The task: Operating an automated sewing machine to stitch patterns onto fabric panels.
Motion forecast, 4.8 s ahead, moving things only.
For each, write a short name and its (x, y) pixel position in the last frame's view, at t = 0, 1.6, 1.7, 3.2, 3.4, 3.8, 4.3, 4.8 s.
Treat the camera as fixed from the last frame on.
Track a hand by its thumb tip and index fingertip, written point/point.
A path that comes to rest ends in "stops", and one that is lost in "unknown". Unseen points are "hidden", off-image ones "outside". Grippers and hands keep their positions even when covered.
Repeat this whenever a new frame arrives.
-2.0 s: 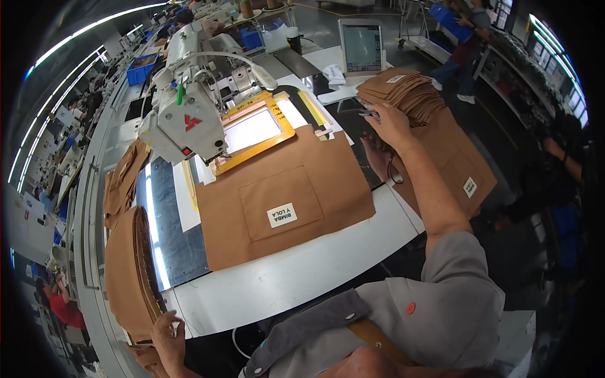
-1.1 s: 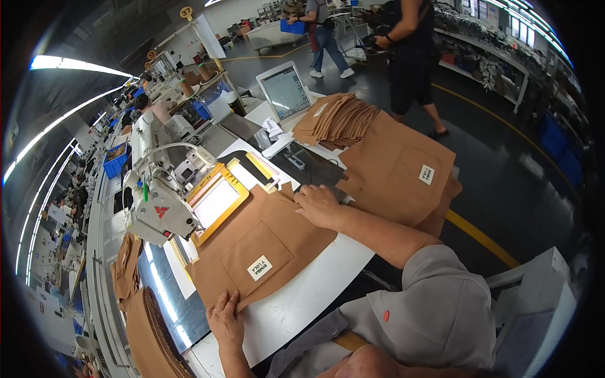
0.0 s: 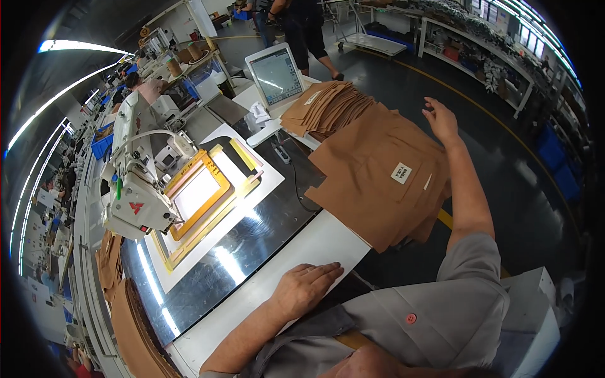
brown fabric panel with labeled pocket: (380, 175) (393, 167) (396, 169) (392, 175) (396, 175) (391, 167) stops
left hand: (329, 281)/(340, 270) (375, 233)/(380, 225) (380, 239)/(387, 229) (336, 225)/(337, 222) (329, 239)/(330, 235) (251, 258)/(244, 247) (247, 259)/(232, 242) (245, 257)/(232, 241)
right hand: (424, 112)/(426, 99) (439, 125)/(442, 126) (445, 130)/(448, 131) (424, 177)/(423, 176) (440, 173)/(446, 171) (326, 158)/(330, 155) (267, 136)/(272, 134) (267, 131)/(274, 128)

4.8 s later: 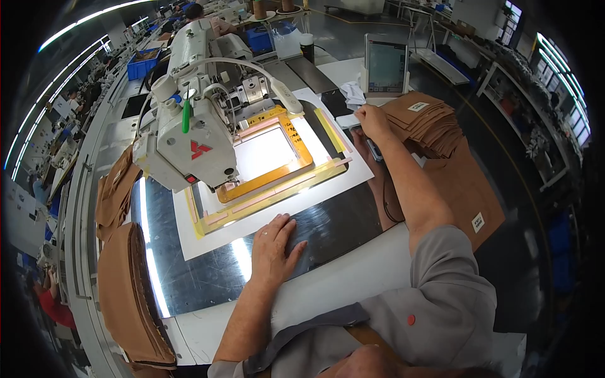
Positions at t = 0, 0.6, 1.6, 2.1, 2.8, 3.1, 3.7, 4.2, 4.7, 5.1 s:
thin white backing strip: hidden hidden (351, 116) (308, 175) (290, 233) (281, 217) (274, 190) stops
left hand: (301, 244)/(292, 222) (297, 244)/(288, 224) (298, 242)/(290, 224) (294, 223)/(282, 205) (276, 227)/(276, 222) (260, 217)/(259, 212) (284, 229)/(252, 201) (281, 222)/(247, 194) (278, 217)/(246, 193) (279, 216)/(247, 194)
right hand: (350, 114)/(356, 115) (337, 122)/(346, 121) (349, 115)/(351, 118) (318, 176)/(319, 172) (294, 229)/(297, 223) (301, 211)/(305, 206) (300, 178)/(299, 172) (293, 203)/(293, 178) (291, 201)/(296, 173) (293, 199)/(300, 173)

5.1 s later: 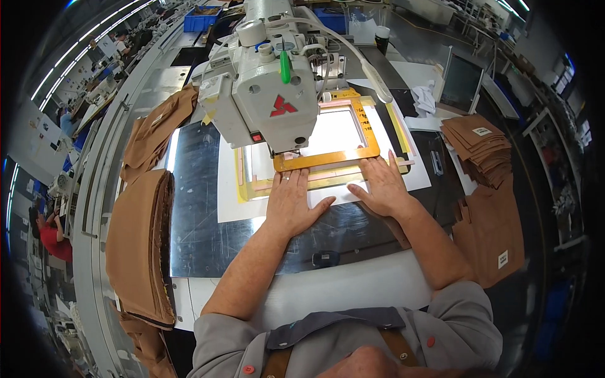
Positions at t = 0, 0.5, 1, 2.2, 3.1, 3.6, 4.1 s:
left hand: (333, 199)/(302, 167) (333, 194)/(303, 162) (332, 183)/(291, 163) (331, 187)/(302, 158) (329, 185)/(297, 162) (328, 184)/(299, 156) (326, 182)/(295, 160)
right hand: (350, 186)/(361, 161) (350, 182)/(363, 159) (348, 178)/(361, 156) (340, 174)/(356, 152) (345, 166)/(364, 148) (342, 172)/(359, 151) (342, 167)/(363, 145)

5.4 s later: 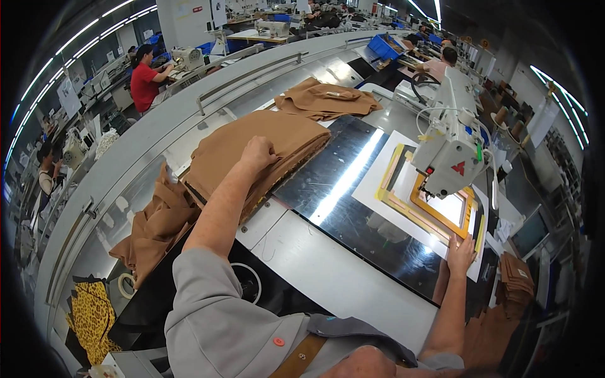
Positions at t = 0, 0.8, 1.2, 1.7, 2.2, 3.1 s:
plain brown fabric panel: (251, 156) (387, 267) (376, 270) (375, 280) (374, 281) (364, 282)
left hand: (272, 157)/(270, 153) (369, 277)/(376, 264) (369, 236)/(365, 216) (366, 243)/(360, 229) (362, 240)/(360, 231) (360, 220)/(359, 211)
right hand: (452, 237)/(469, 234) (445, 244)/(451, 239) (420, 260)/(436, 247) (424, 279)/(445, 261) (424, 276)/(435, 268) (418, 270)/(430, 251)

